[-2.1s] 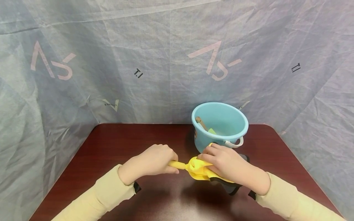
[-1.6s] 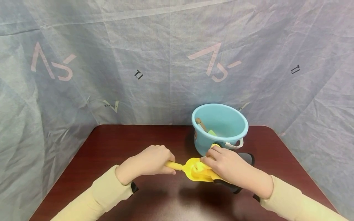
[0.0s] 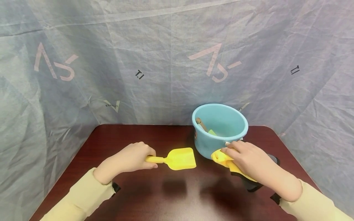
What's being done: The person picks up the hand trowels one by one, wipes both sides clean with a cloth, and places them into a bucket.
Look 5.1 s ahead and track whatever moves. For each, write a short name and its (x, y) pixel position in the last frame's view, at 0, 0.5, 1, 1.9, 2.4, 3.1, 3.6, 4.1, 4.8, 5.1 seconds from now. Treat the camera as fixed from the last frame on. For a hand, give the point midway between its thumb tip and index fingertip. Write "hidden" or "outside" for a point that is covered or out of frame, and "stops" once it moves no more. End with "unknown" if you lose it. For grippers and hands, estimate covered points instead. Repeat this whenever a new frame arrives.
yellow plastic toy shovel: (170, 160) (179, 161) (185, 163) (187, 162) (186, 163) (180, 162) (174, 162) (167, 164) (174, 165) (179, 167)
yellow and grey cloth with black trim: (238, 169) (233, 164) (222, 164) (219, 170) (223, 173) (229, 171) (233, 173) (236, 169) (225, 168) (217, 169)
left hand: (153, 167) (161, 165) (168, 167) (174, 167) (171, 167) (164, 167) (157, 168) (150, 170) (156, 169) (161, 169)
right hand: (224, 155) (219, 148) (208, 150) (201, 162) (206, 164) (214, 163) (220, 163) (223, 158) (209, 153) (203, 154)

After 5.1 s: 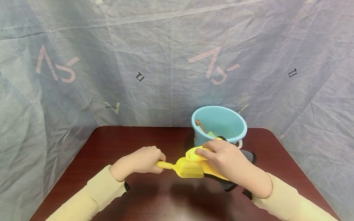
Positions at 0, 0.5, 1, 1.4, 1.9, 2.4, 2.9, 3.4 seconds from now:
yellow plastic toy shovel: (179, 168) (180, 164) (181, 164) (182, 165) (181, 165) (177, 166) (173, 164) (171, 156)
yellow and grey cloth with black trim: (217, 169) (213, 172) (212, 173) (213, 174) (218, 176) (222, 177) (228, 177) (227, 180)
left hand: (160, 170) (167, 168) (168, 167) (167, 168) (164, 168) (160, 168) (155, 168) (152, 162)
right hand: (203, 155) (195, 160) (193, 163) (194, 164) (200, 165) (205, 166) (212, 166) (213, 164)

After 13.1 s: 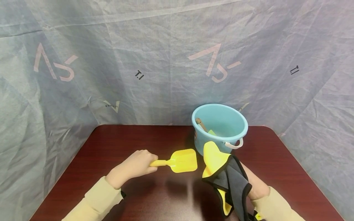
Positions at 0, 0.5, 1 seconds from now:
yellow plastic toy shovel: (173, 162) (166, 160) (168, 158)
left hand: (152, 167) (145, 166) (146, 163)

